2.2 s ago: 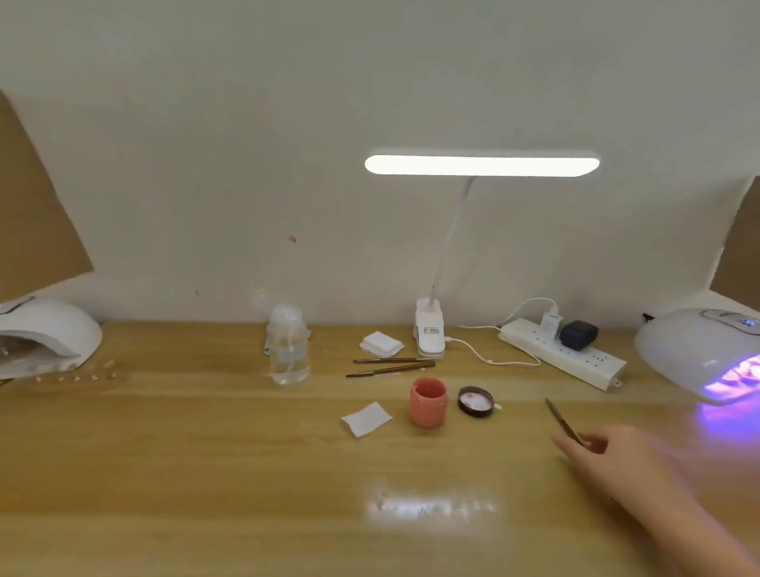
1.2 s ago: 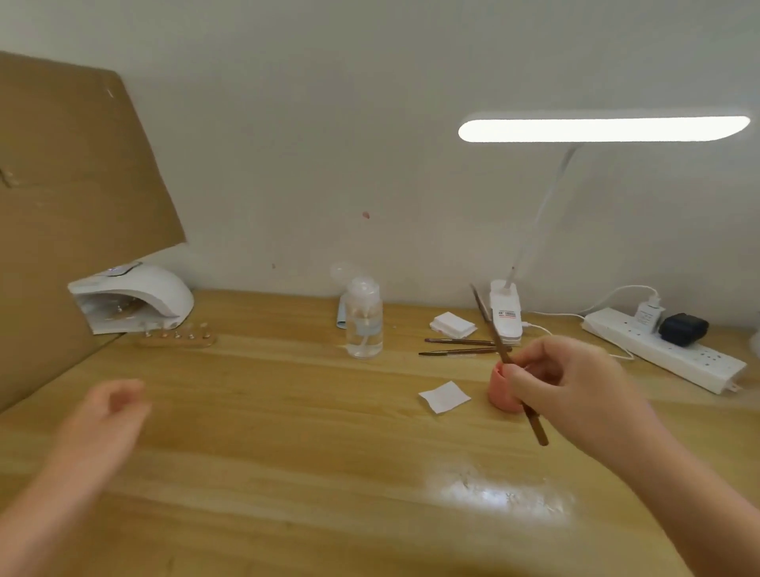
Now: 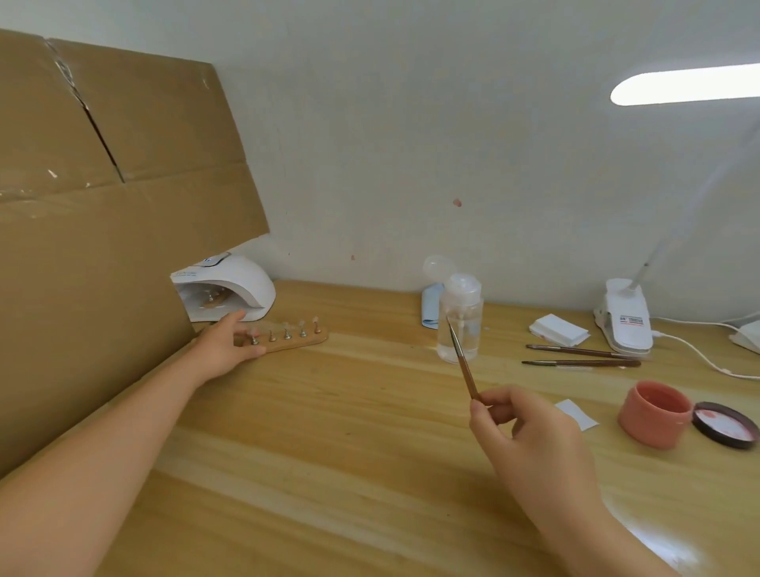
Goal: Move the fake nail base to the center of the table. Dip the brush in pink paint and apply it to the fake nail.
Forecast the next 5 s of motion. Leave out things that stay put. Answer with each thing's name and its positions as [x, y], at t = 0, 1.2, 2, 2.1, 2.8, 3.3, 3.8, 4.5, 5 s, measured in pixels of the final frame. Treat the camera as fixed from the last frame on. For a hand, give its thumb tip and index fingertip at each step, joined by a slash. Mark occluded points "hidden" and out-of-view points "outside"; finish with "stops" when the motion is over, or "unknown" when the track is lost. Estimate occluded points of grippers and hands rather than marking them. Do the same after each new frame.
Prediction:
brown-handled nail brush: [473, 390] [652, 407] [552, 399] [554, 402] [555, 386] [538, 365] [546, 398] [621, 388] [618, 327]
wooden fake nail base: [286, 341] [644, 496] stops
pink paint jar: [654, 414] [654, 414] [654, 414] [654, 414] [663, 401] [635, 409] [639, 414] stops
white square wipe: [576, 414] [576, 414] [576, 414] [576, 414] [576, 414] [576, 414] [579, 425] [716, 435] outside
fake nail on metal peg: [254, 335] hidden [583, 460] stops
left hand: [266, 348]/[245, 312] [642, 445]/[654, 395] [572, 404]/[570, 366] [575, 406]/[574, 366] [580, 386]/[582, 359] [553, 357]/[569, 361] [563, 429]/[577, 403] [657, 429]/[666, 384] [623, 330]/[634, 341]
right hand: [471, 405]/[475, 408] [659, 430]/[668, 431] [668, 441]/[674, 367] [658, 439]/[669, 364] [645, 418]/[674, 344] [619, 424]/[654, 351] [684, 385]/[700, 320] [655, 428]/[650, 387] outside

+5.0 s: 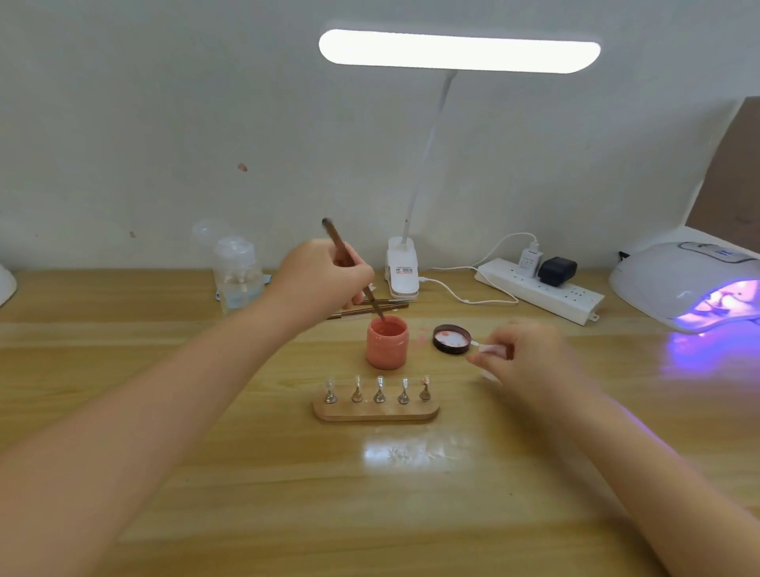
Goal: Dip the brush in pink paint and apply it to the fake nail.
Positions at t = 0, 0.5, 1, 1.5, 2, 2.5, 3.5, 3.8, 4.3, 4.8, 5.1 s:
brown-handled nail brush: [354, 268] [382, 276] [372, 273] [346, 266] [310, 278] [302, 291] [248, 345] [238, 361] [244, 361] [243, 368] [258, 393]
white square wipe: [493, 358] [464, 404] stops
fake nail on metal peg: [330, 390] [330, 390] [329, 389] [330, 389] [331, 390] [331, 389] [327, 392] [327, 392] [331, 388] [334, 391] [355, 395]
left hand: [358, 270]/[366, 278] [382, 279]/[378, 289] [371, 274]/[372, 289] [348, 264]/[355, 273] [319, 271]/[320, 282] [310, 283]/[313, 292] [262, 334]/[259, 337] [256, 346]/[259, 352] [259, 348]/[265, 352] [263, 355]/[267, 357] [285, 381]/[289, 353]
right hand: [468, 354]/[485, 363] [404, 406]/[418, 364] [407, 413]/[417, 377] [410, 407]/[416, 378] [421, 412]/[425, 330] [415, 406]/[422, 333] [349, 384]/[369, 382] [322, 395]/[346, 411] [328, 385]/[340, 398] [337, 388]/[345, 403] [358, 393]/[363, 402]

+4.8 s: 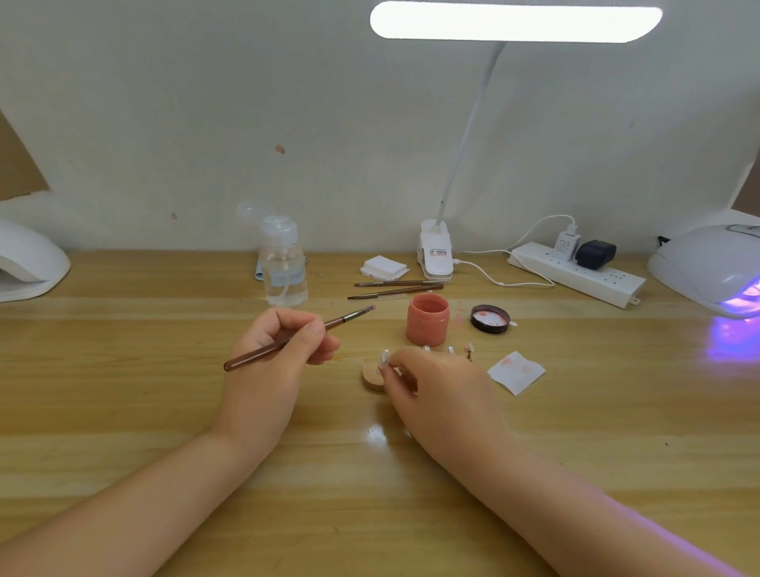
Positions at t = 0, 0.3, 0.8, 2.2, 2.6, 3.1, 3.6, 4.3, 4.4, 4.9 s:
brown-handled nail brush: [299, 337] [320, 357] [350, 390] [342, 402] [337, 376] [343, 392] [340, 394] [331, 322] [337, 327] [343, 360]
wooden fake nail base: [376, 377] [376, 377] [376, 377] [376, 377] [376, 377] [376, 377] [376, 377] [376, 377] [417, 372] [423, 377]
fake nail on metal peg: [385, 360] [405, 366] [420, 337] [418, 343] [419, 342] [420, 340] [422, 338] [422, 344] [419, 346] [426, 340]
left hand: [316, 325]/[322, 327] [346, 346]/[346, 321] [380, 375]/[393, 362] [369, 374]/[388, 378] [356, 353]/[373, 357] [368, 373]/[386, 367] [366, 371]/[383, 367] [350, 303]/[360, 300] [356, 308]/[367, 306] [376, 352]/[386, 331]
right hand: [386, 359]/[392, 375] [406, 364]/[408, 374] [420, 348]/[416, 345] [418, 346]/[416, 349] [418, 344]/[416, 351] [421, 343]/[418, 345] [420, 340]/[421, 347] [418, 344]/[421, 358] [417, 350]/[420, 360] [420, 344]/[423, 353]

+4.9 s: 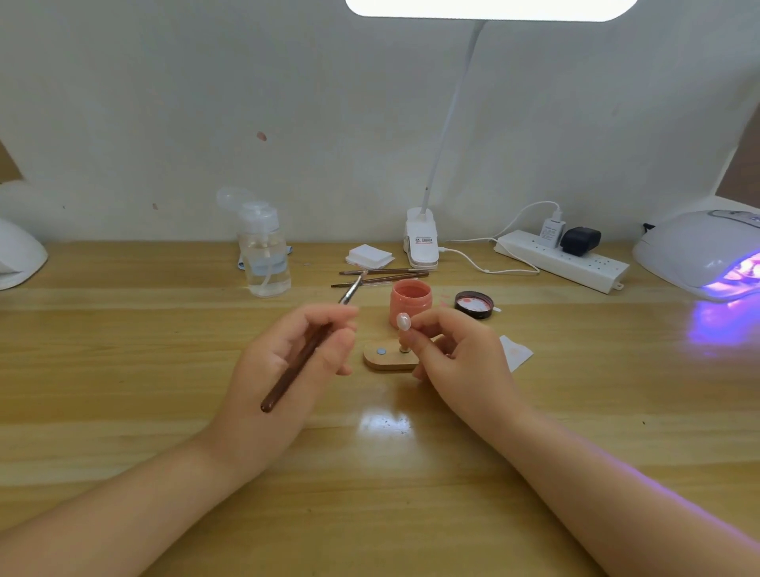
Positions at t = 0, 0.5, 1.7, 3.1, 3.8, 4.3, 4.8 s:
brown-handled nail brush: [316, 340] [337, 376] [313, 243] [334, 242] [306, 280] [324, 357] [328, 380]
left hand: [350, 332]/[361, 312] [359, 360]/[378, 344] [337, 246]/[347, 257] [341, 250]/[353, 256] [347, 264]/[345, 273] [360, 321]/[372, 325] [366, 342]/[381, 348]

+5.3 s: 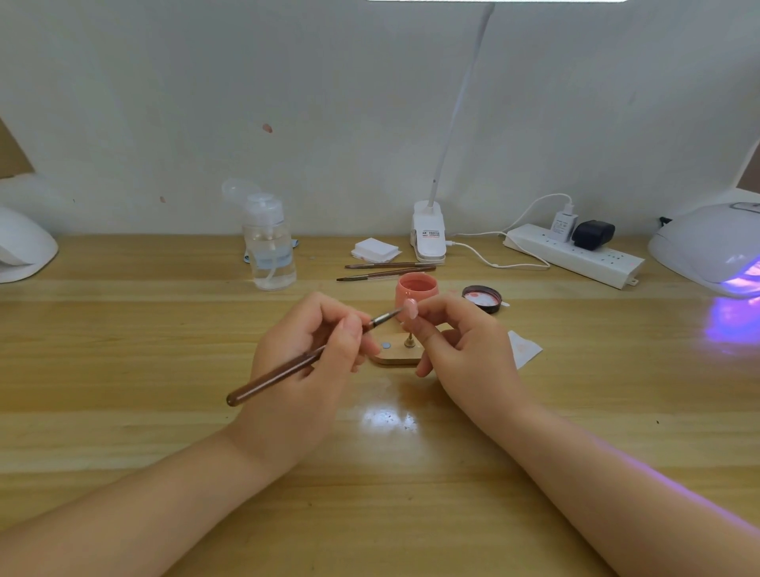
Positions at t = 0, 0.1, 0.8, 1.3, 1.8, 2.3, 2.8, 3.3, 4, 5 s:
brown-handled nail brush: [316, 355] [317, 344] [322, 355] [326, 349] [317, 341] [312, 337] [315, 346] [333, 352] [328, 362] [306, 340]
left hand: [357, 318]/[370, 326] [364, 309]/[367, 318] [364, 324]/[380, 329] [364, 316]/[375, 322] [356, 305]/[365, 320] [344, 300]/[359, 314] [357, 309]/[369, 320] [373, 322]/[383, 330] [366, 327]/[375, 338] [341, 306]/[358, 326]

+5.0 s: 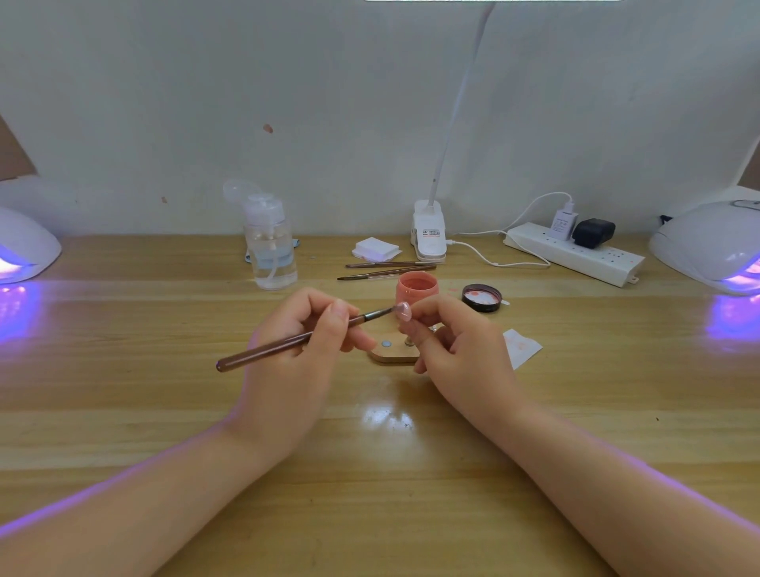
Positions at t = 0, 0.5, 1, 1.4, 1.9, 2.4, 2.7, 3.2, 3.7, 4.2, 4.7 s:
brown-handled nail brush: [306, 338] [316, 346] [312, 337] [316, 344] [328, 354] [320, 358] [311, 339] [307, 343] [315, 335] [324, 345] [319, 354]
left hand: [342, 305]/[358, 324] [351, 313]/[368, 333] [346, 295]/[356, 313] [351, 305]/[367, 326] [365, 313]/[374, 326] [360, 318]/[375, 334] [343, 300]/[360, 321] [342, 308]/[360, 329] [353, 296]/[359, 310] [363, 310]/[371, 323] [359, 320]/[372, 335]

